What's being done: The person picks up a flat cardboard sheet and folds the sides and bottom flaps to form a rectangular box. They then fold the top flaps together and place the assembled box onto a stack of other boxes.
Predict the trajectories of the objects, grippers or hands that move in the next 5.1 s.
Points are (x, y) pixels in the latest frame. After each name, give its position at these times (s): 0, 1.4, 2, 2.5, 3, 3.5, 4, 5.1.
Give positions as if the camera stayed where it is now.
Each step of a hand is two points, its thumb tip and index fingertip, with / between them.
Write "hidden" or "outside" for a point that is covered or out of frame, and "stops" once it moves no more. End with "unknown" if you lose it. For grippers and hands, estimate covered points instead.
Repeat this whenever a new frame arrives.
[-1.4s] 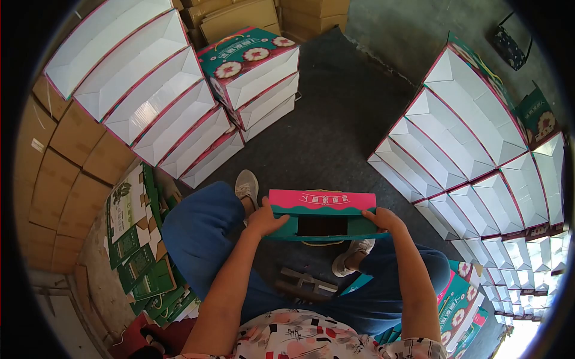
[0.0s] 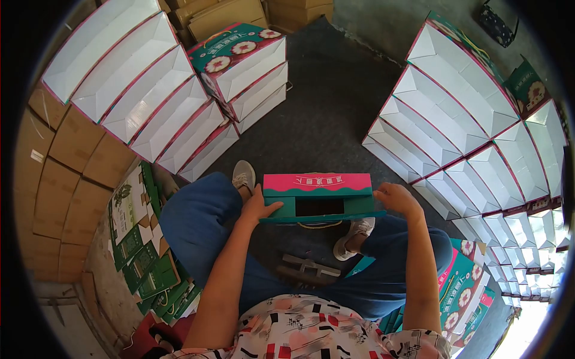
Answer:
teal and pink cardboard gift box: (319, 197) (313, 188) (444, 35) (476, 36) (489, 47) (495, 58) stops
left hand: (280, 205)/(258, 184) (268, 200)/(265, 188) outside outside (453, 19)/(433, 3) (413, 137)/(417, 111) (315, 183)/(312, 160) (363, 247)/(372, 220)
right hand: (376, 193)/(380, 195) (362, 195)/(367, 183) unknown

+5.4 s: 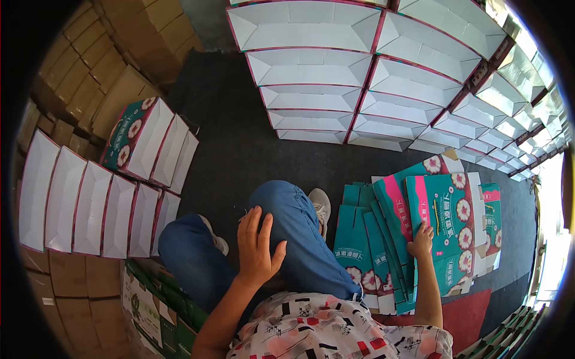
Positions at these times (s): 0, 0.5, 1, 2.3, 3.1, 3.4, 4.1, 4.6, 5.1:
teal and pink cardboard gift box: (445, 224) (440, 234) (441, 238) (196, 108) (180, 228) (168, 229) (171, 225) stops
left hand: (283, 242)/(269, 215) (282, 244)/(269, 217) (270, 244)/(251, 221) (244, 243)/(223, 226) (226, 224)/(202, 211) (218, 227)/(198, 212) (222, 223)/(203, 209) unknown
right hand: (413, 244)/(428, 222) (415, 257)/(424, 236) (431, 252)/(436, 240) (252, 54)/(250, 48) (218, 195)/(217, 182) (196, 193)/(201, 176) (216, 139)/(195, 144) (225, 135)/(200, 143) (225, 135)/(201, 143)

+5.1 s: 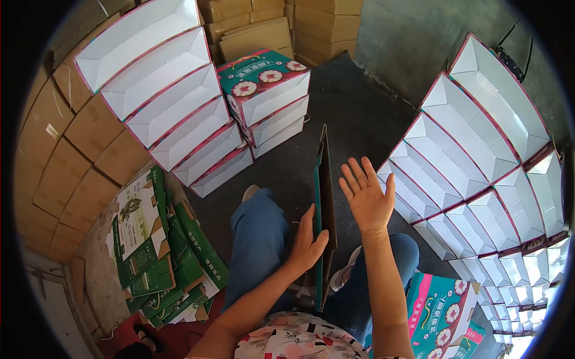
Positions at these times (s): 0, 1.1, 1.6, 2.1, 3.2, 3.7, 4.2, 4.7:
teal and pink cardboard gift box: (324, 215) (323, 217) (320, 215) (314, 217) (344, 210) (341, 214) (341, 213) (337, 215)
left hand: (325, 232)/(312, 206) (325, 233)/(311, 206) (306, 227)/(295, 199) (275, 207)/(257, 179) (279, 204)/(292, 178) (287, 198)/(290, 188) (294, 201)/(296, 182) (295, 212)/(289, 190)
right hand: (393, 174)/(363, 158) (327, 203)/(339, 181) (340, 211)/(341, 189) (355, 211)/(348, 194) (388, 198)/(396, 199) (380, 203)/(387, 195) (384, 196)/(385, 197) (381, 202)/(383, 202)

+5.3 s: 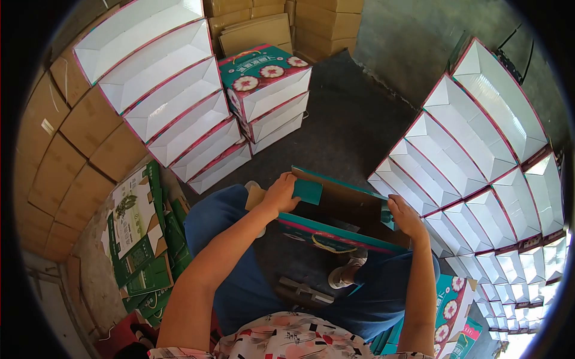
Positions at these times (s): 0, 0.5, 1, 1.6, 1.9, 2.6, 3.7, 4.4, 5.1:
teal and pink cardboard gift box: (341, 212) (343, 214) (341, 213) (342, 216) (338, 219) (336, 220) (334, 226) (330, 226) (328, 229)
left hand: (298, 199)/(295, 178) (304, 201)/(297, 179) (303, 203)/(301, 180) (301, 204)/(300, 181) (298, 205)/(298, 180) (299, 207)/(296, 183) (305, 218)/(308, 191) (305, 216)/(307, 191) (307, 216)/(305, 197)
right hand: (391, 201)/(392, 199) (394, 203)/(396, 201) (396, 201)/(399, 200) (393, 207)/(398, 201) (386, 216)/(390, 210) (377, 225)/(389, 213) (369, 238)/(380, 215) (308, 161)/(307, 166) (329, 136)/(294, 156)

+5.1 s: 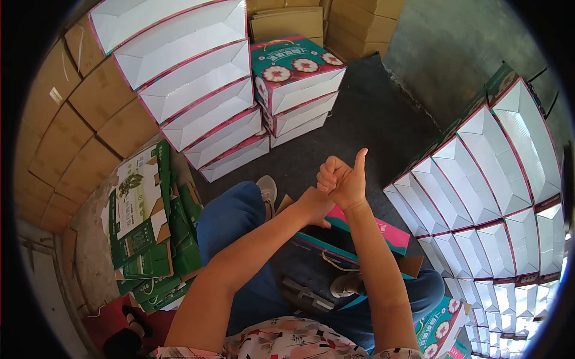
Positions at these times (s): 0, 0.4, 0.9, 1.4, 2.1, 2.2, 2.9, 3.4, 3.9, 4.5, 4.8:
right hand: (368, 149)/(329, 165) (367, 149)/(321, 144) (364, 149)/(322, 145) (340, 155)/(304, 158) (322, 159)/(301, 162) (321, 160)/(300, 161) (320, 160)/(303, 161) (324, 160)/(298, 163) (318, 161)/(297, 162) (317, 162)/(296, 163) (318, 162)/(297, 167)

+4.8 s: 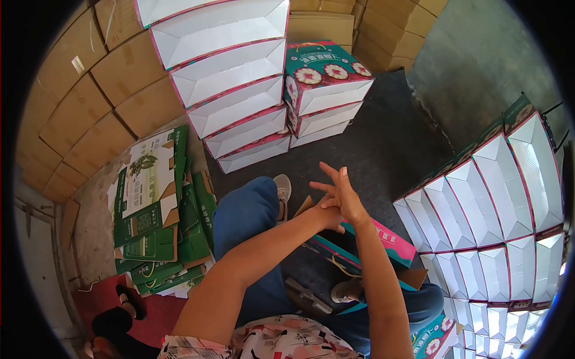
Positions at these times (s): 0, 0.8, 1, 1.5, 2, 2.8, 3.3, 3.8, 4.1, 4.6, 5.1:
right hand: (346, 167)/(322, 169) (343, 167)/(322, 168) (343, 168)/(321, 169) (344, 169)/(322, 170) (343, 169)/(321, 171) (343, 169)/(322, 170) (330, 187)/(322, 171) (329, 188)/(321, 178) (328, 187)/(320, 178) (530, 155)/(528, 142) (385, 258)/(396, 226)

